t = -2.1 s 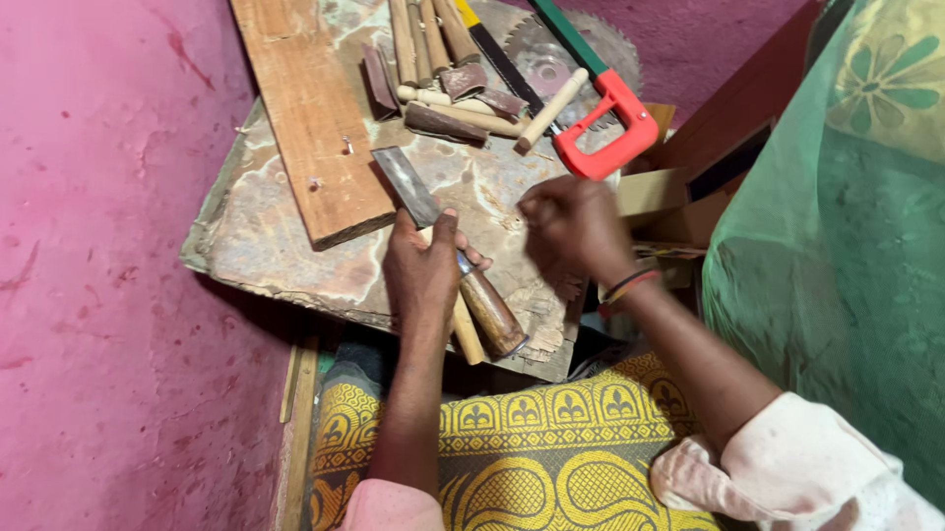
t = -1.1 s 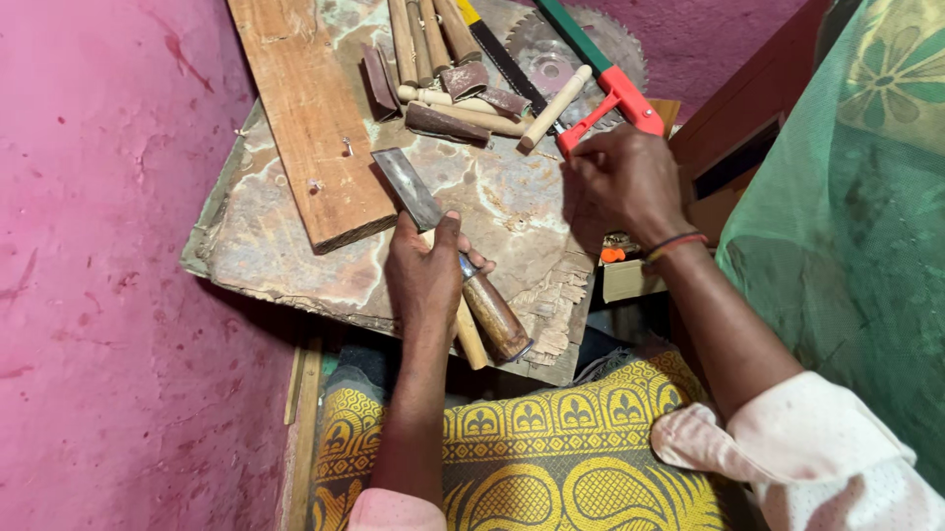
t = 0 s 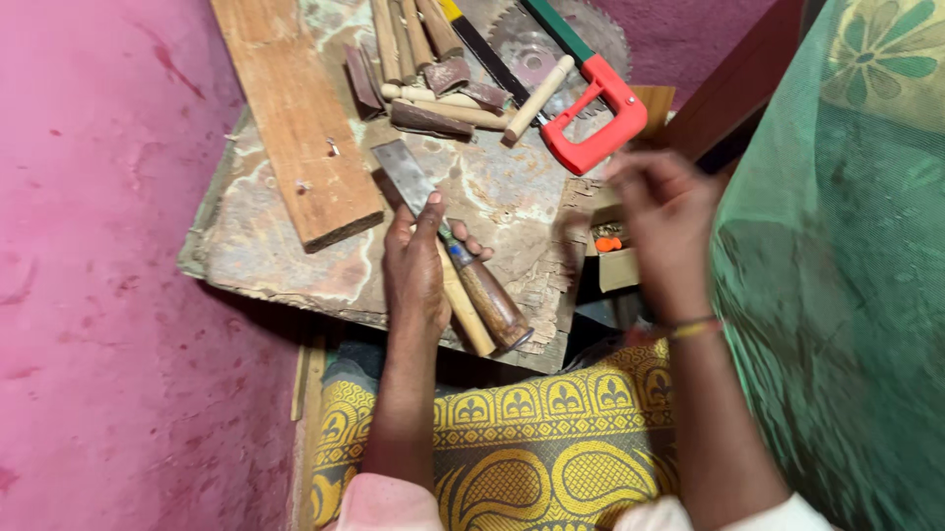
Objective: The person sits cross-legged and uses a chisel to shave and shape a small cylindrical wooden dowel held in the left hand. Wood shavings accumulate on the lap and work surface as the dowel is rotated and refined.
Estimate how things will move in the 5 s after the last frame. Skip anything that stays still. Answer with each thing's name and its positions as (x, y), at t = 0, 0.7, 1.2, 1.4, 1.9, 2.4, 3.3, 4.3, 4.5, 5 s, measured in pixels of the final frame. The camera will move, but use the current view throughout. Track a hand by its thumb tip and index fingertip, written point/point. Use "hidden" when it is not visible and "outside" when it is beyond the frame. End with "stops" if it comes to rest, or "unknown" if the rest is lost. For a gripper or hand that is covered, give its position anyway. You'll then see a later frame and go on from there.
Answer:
chisel with wooden handle: (450, 245) (459, 201) (469, 207) (471, 212) (462, 192) (460, 194) (452, 199) (449, 210) stops
small wooden dowel: (456, 292) (457, 252) (388, 265) (386, 267) (383, 266) (375, 271) (345, 270) (340, 216) stops
left hand: (438, 197)/(441, 197) (455, 250)/(461, 235) (410, 277)/(382, 256) (407, 279)/(377, 257) (379, 276)/(376, 239) (353, 274)/(368, 234) (312, 267)/(342, 233) (311, 228)/(320, 209) (310, 228)/(322, 210) (316, 226)/(328, 210)
right hand: (617, 176)/(611, 174) (472, 277)/(465, 256) (485, 293)/(470, 259) (489, 299)/(473, 266) (461, 295)/(458, 260) (458, 292)/(458, 264) (448, 292)/(448, 267) (450, 304)/(449, 277) stops

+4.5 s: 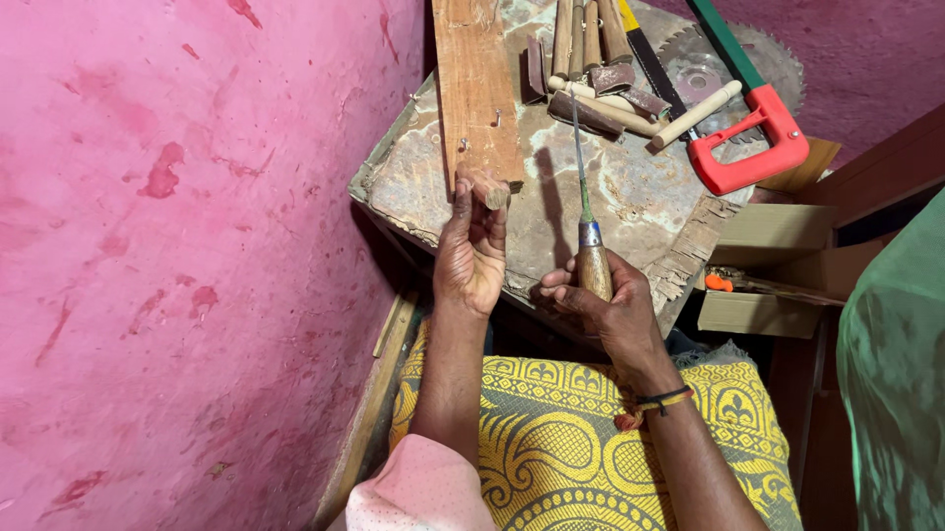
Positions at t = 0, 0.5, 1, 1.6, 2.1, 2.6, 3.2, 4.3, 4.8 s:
chisel with wooden handle: (586, 208) (587, 207) (596, 203) (615, 216) (640, 212) (630, 213) (612, 220) (626, 211) (613, 254)
small wooden dowel: (486, 189) (489, 188) (526, 201) (557, 222) (520, 195) (505, 197) (469, 188) (507, 255) (522, 231)
wooden plank with nails: (477, 77) (477, 77) (477, 77) (477, 77) (477, 77) (477, 77) (476, 64) (493, 65) (493, 65)
left hand: (460, 192)/(472, 180) (465, 192)/(476, 182) (523, 201)/(532, 191) (548, 220)/(542, 210) (505, 197)/(510, 190) (484, 197)/(493, 182) (501, 216)/(454, 184) (506, 242)/(517, 256) (544, 243)/(508, 213)
right hand: (560, 291)/(566, 268) (560, 291)/(567, 266) (566, 280)/(574, 264) (581, 271)/(579, 263) (614, 249)/(603, 254) (599, 257)/(595, 255) (575, 270)/(575, 263) (585, 269)/(594, 253) (576, 316)/(590, 300)

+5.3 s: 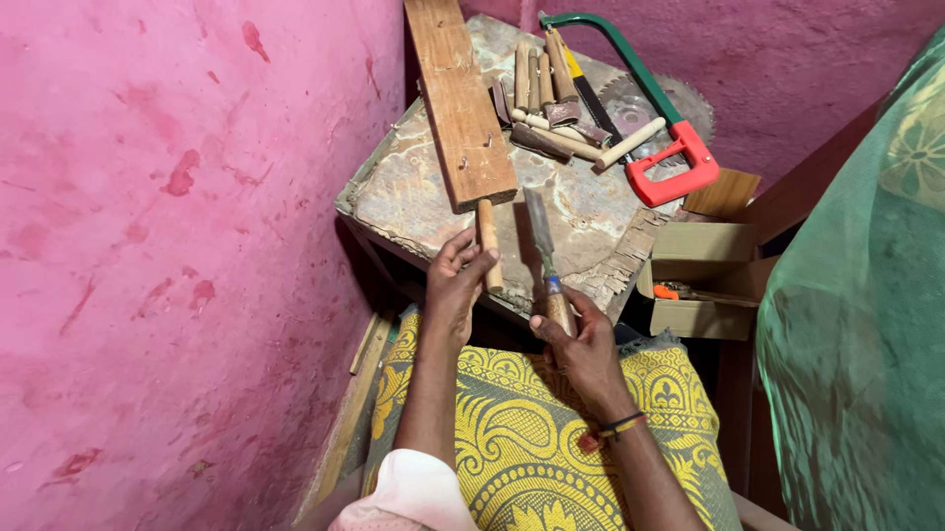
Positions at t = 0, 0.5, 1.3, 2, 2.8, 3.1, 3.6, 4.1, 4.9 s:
chisel with wooden handle: (549, 273) (546, 283) (537, 274) (532, 293) (546, 338) (542, 337) (538, 317) stops
small wooden dowel: (489, 246) (483, 244) (493, 248) (505, 241) stops
left hand: (495, 256)/(476, 231) (491, 271)/(481, 241) (508, 293)/(481, 251) (517, 290)/(500, 258) (509, 298)/(503, 268) (508, 298)/(501, 269) (515, 297)/(505, 270) (518, 301)/(508, 272) (517, 302)/(509, 278)
right hand: (532, 321)/(546, 291) (534, 328)/(545, 294) (531, 313)/(541, 278) (537, 326)/(546, 295) (547, 354)/(555, 324) (548, 364)/(553, 334) (548, 355)/(554, 327) (555, 361)/(562, 334) (547, 340)/(554, 315)

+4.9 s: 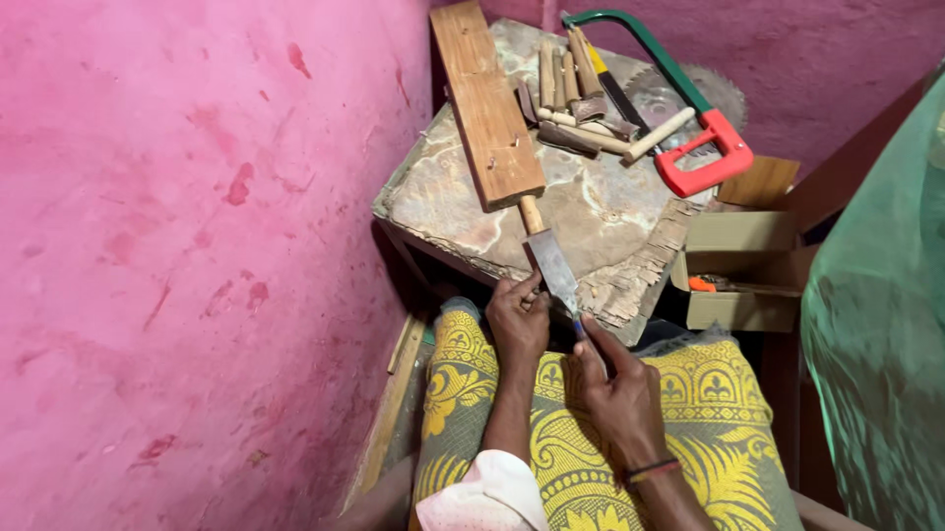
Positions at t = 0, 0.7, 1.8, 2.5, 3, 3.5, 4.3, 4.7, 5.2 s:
chisel with wooden handle: (574, 314) (570, 297) (567, 289) (574, 313) (564, 289) (562, 283) (592, 337) (594, 353) (594, 355)
right hand: (579, 332)/(585, 308) (579, 327)/(584, 306) (578, 331)/(585, 310) (577, 336)/(584, 312) (577, 327)/(583, 305) (573, 314)/(580, 291) (596, 366)/(604, 335) (605, 388)/(612, 358) (601, 379)/(607, 346)

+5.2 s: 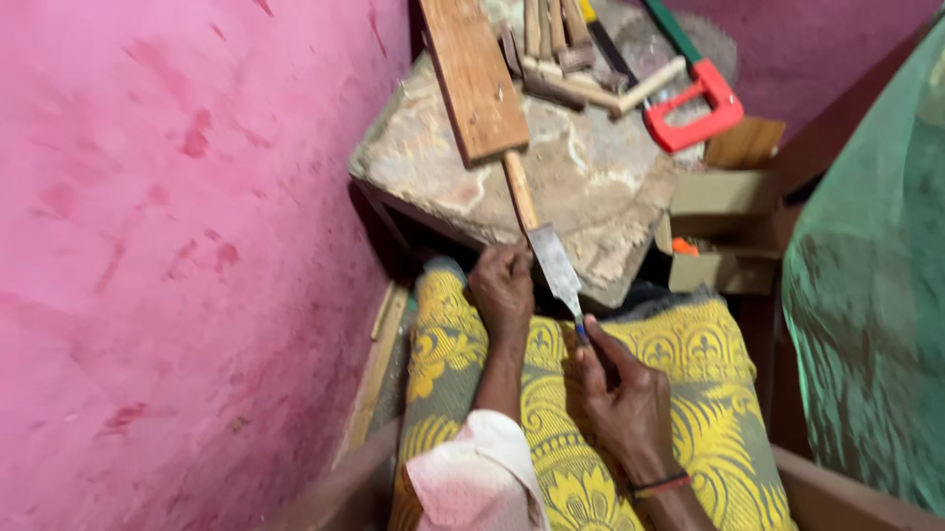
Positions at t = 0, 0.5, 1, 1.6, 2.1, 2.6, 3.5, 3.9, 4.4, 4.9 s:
chisel with wooden handle: (577, 316) (562, 276) (561, 272) (564, 292) (555, 269) (553, 268) (555, 265) (551, 251) (547, 233) (553, 248)
right hand: (584, 340)/(590, 307) (568, 313)/(578, 294) (565, 294)/(571, 276) (566, 307)/(572, 284) (560, 295)/(569, 274) (559, 296)/(567, 279) (558, 286)/(566, 264) (557, 282)/(563, 257) (557, 265)/(564, 241) (559, 272)/(566, 248)

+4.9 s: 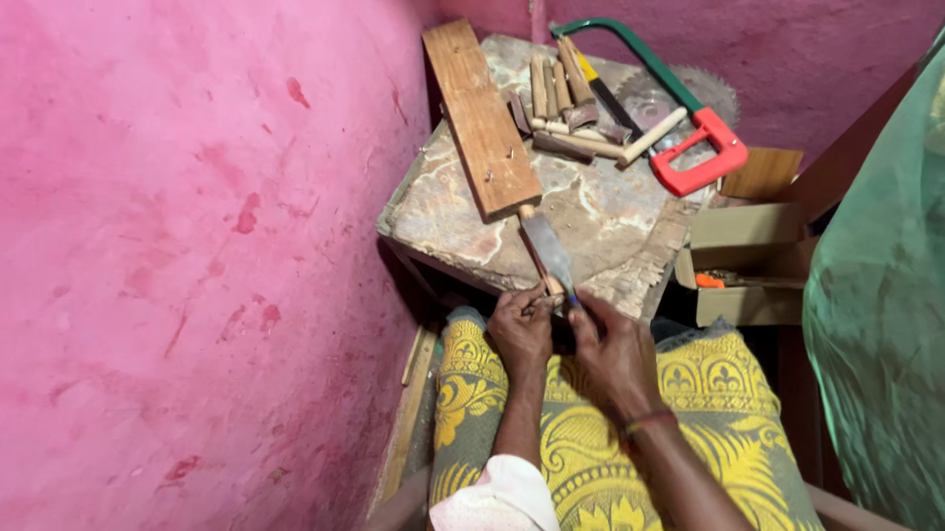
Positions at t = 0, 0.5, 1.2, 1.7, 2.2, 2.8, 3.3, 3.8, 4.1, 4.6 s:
chisel with wooden handle: (570, 291) (572, 308) (571, 289) (577, 301) (566, 282) (581, 274) (590, 275) (583, 279) stops
small wooden dowel: (539, 252) (539, 250) (543, 251) (544, 250) (543, 252) (537, 254) (529, 254) stops
left hand: (551, 300)/(541, 284) (548, 302)/(540, 286) (554, 300)/(547, 283) (555, 302)/(546, 285) (553, 302)/(544, 286) (551, 306)/(526, 273) (546, 290)/(523, 272) (527, 291)/(523, 282) (520, 287)/(517, 282) (541, 293)/(522, 276)
right hand: (577, 314)/(583, 290) (576, 324)/(581, 298) (581, 317)/(587, 291) (583, 324)/(588, 295) (574, 304)/(580, 282) (587, 297)/(589, 277) (595, 294)/(595, 277) (588, 299)/(589, 280) stops

